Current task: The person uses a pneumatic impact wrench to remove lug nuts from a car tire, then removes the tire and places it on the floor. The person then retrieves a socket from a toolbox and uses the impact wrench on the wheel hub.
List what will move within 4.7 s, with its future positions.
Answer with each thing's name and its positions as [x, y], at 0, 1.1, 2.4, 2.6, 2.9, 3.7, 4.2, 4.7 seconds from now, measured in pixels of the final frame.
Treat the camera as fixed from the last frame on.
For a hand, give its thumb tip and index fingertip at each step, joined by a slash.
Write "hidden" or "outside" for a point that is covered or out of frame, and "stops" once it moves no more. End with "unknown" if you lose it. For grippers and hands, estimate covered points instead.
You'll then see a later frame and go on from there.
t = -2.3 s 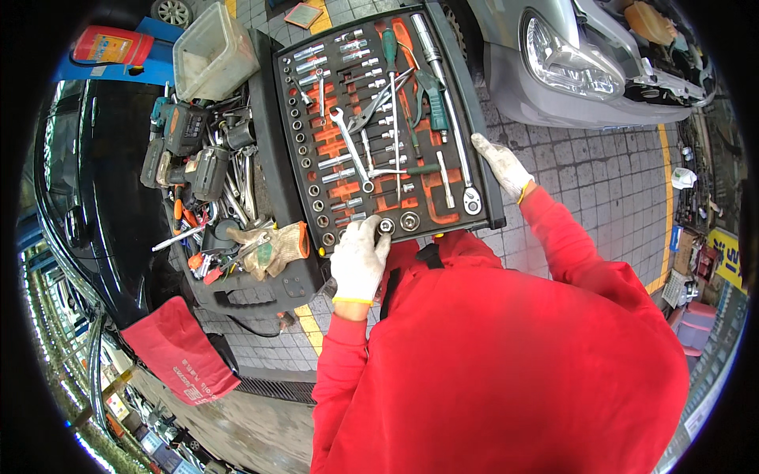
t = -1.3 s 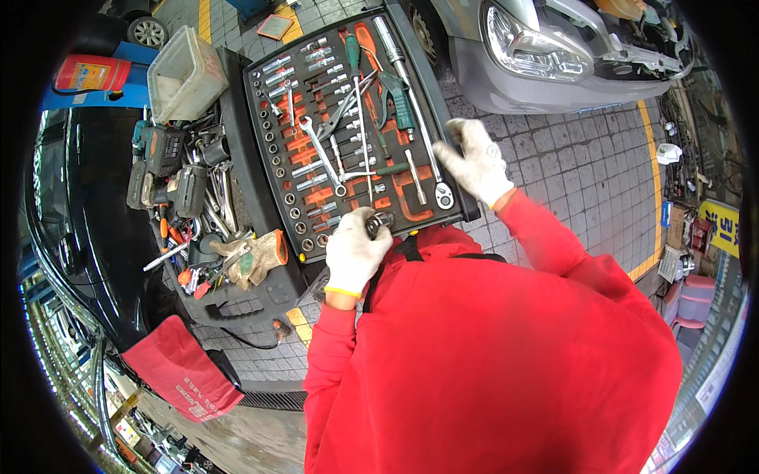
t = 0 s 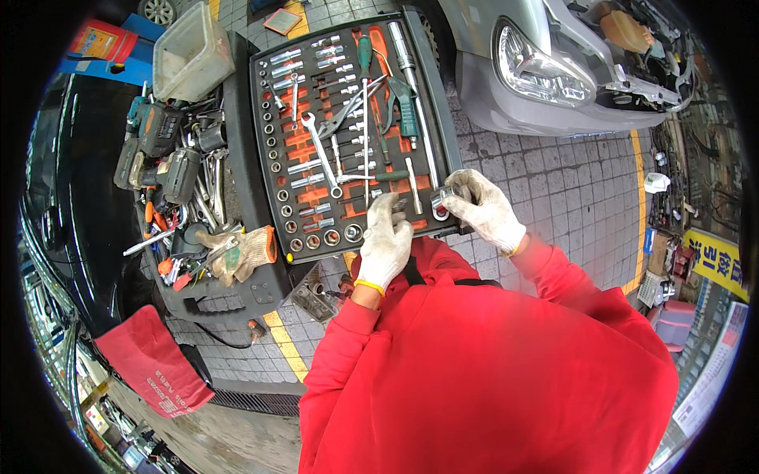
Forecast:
large chrome socket: [442, 196] [334, 441] [188, 388] [176, 354] [175, 307] [172, 290] stops
left hand: [403, 221]/[391, 195] [341, 445]/[324, 438] [188, 398]/[177, 393] [147, 389]/[140, 390] [132, 388]/[128, 386] [157, 388]/[152, 387] [250, 337]/[243, 332] [268, 330]/[265, 326]
right hand: [446, 200]/[446, 186] [335, 445]/[330, 434] [186, 389]/[192, 385] [173, 353]/[181, 358] [175, 305]/[178, 310] [171, 289]/[175, 292] [165, 287]/[171, 291] [178, 287]/[183, 280]

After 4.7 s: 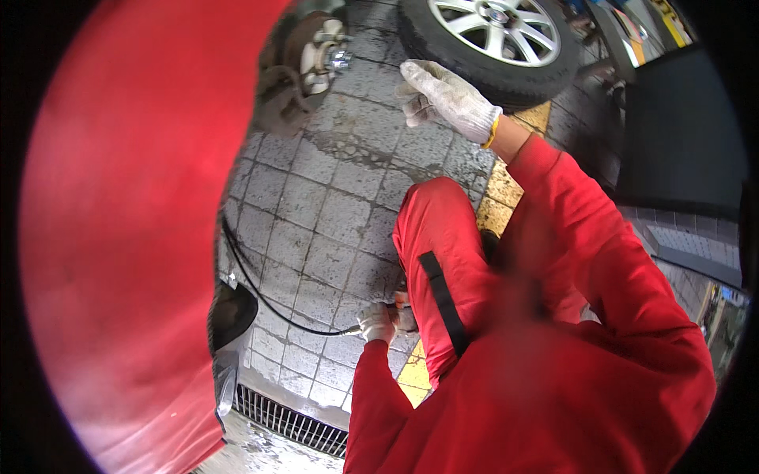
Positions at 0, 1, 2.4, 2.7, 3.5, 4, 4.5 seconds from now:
large chrome socket: [339, 59] [339, 59] [317, 69] [325, 66] [329, 62] stops
orange and gray pneumatic impact wrench: [403, 312] [476, 53] [382, 100] [391, 99] [392, 93] stops
left hand: [387, 318]/[379, 307] [448, 88]/[441, 74] [298, 72]/[328, 72] [301, 66]/[340, 69] stops
right hand: [403, 64]/[401, 76] [454, 69]/[442, 56] [359, 147]/[342, 127] [361, 146]/[346, 128] [363, 131]/[352, 113] stops

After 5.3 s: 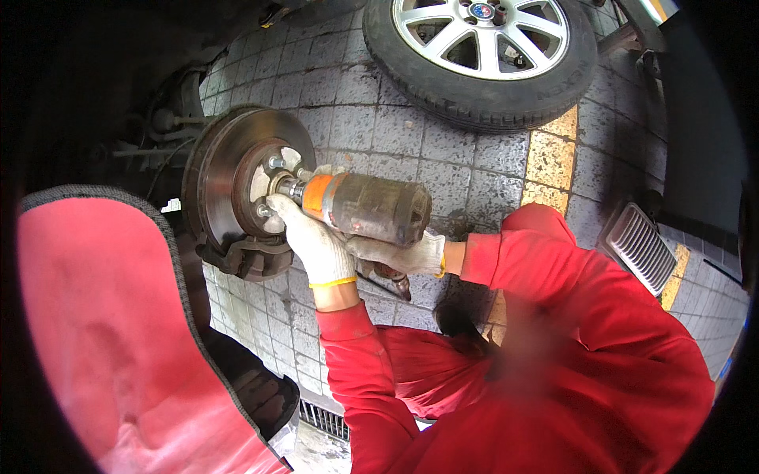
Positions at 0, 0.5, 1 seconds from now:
large chrome socket: [293, 190] [299, 194] [338, 190]
orange and gray pneumatic impact wrench: [368, 206] [372, 216] [429, 211]
left hand: [266, 200]/[310, 170] [264, 202]/[304, 173] [290, 188]/[332, 162]
right hand: [351, 252]/[339, 227] [356, 260]/[347, 235] [406, 252]/[406, 248]

